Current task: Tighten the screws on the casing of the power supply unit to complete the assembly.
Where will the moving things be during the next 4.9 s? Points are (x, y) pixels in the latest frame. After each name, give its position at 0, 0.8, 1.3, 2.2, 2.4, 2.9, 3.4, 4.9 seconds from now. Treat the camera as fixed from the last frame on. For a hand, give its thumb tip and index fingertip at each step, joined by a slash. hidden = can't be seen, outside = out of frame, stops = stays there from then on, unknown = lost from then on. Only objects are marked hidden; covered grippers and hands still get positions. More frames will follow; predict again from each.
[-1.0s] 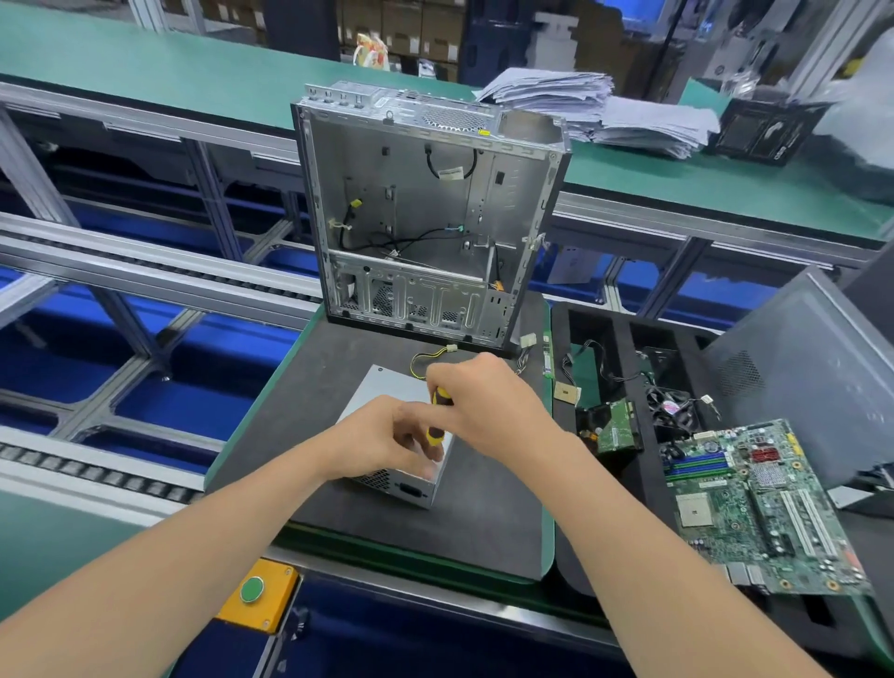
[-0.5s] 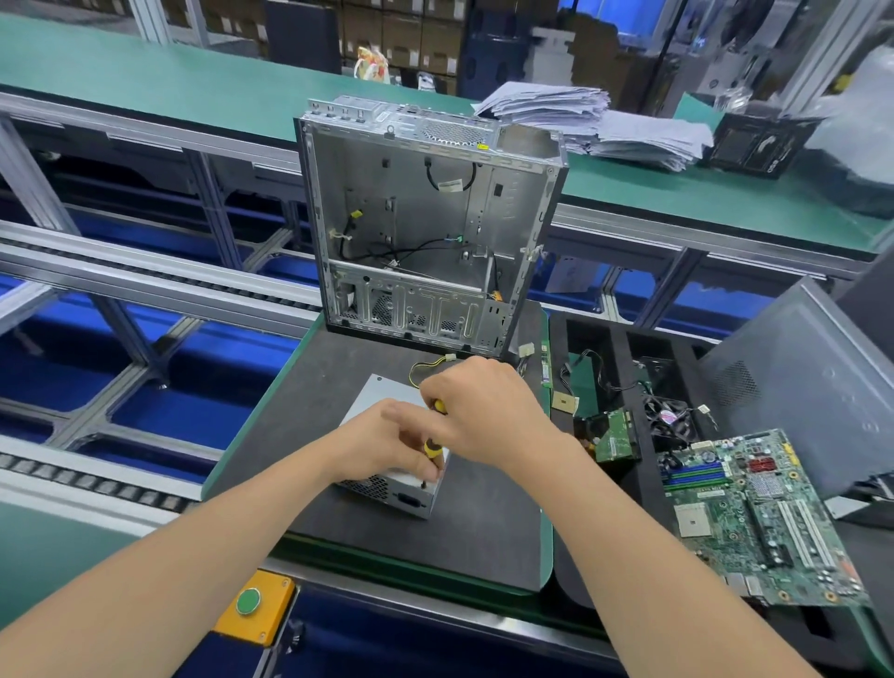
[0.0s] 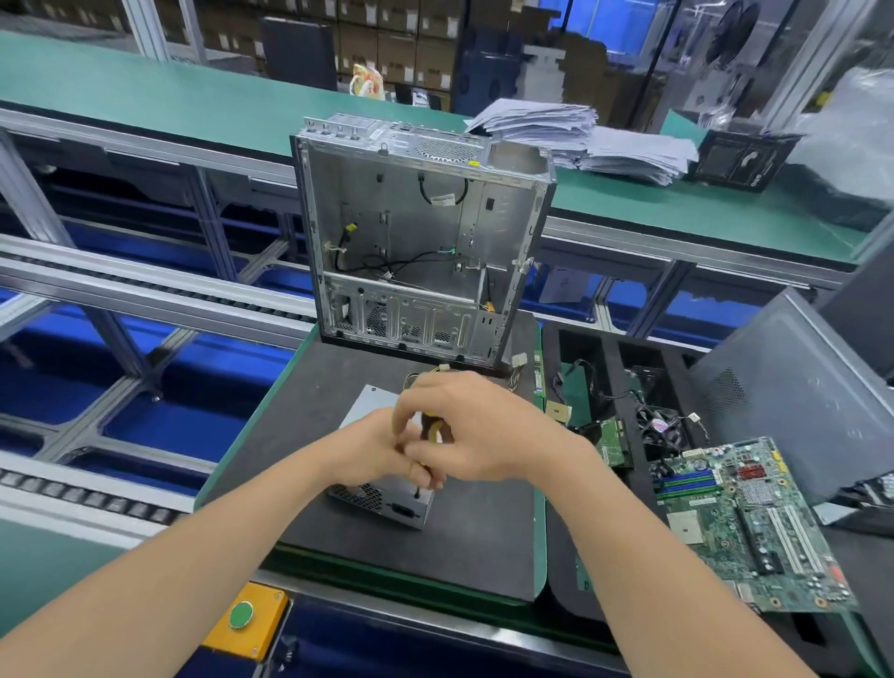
gray metal power supply unit: (384, 457) (384, 457) (384, 457) (384, 451) (393, 451) (375, 384) (372, 394) (372, 394)
yellow and black screwdriver: (430, 445) (438, 443) (429, 446) (432, 422) (485, 413) (448, 434) (471, 419) hidden
left hand: (425, 481)/(436, 474) (433, 465)/(432, 465) (433, 456)/(443, 449) (406, 514)/(443, 443) (407, 514)/(436, 418) (416, 439)/(420, 375) (461, 408)/(470, 421) outside/(55, 660)
right hand: (411, 442)/(412, 437) (413, 440)/(415, 439) (426, 427)/(422, 424) (415, 403)/(419, 389) (464, 384)/(466, 387) (443, 401)/(449, 407) (471, 434)/(488, 441) outside

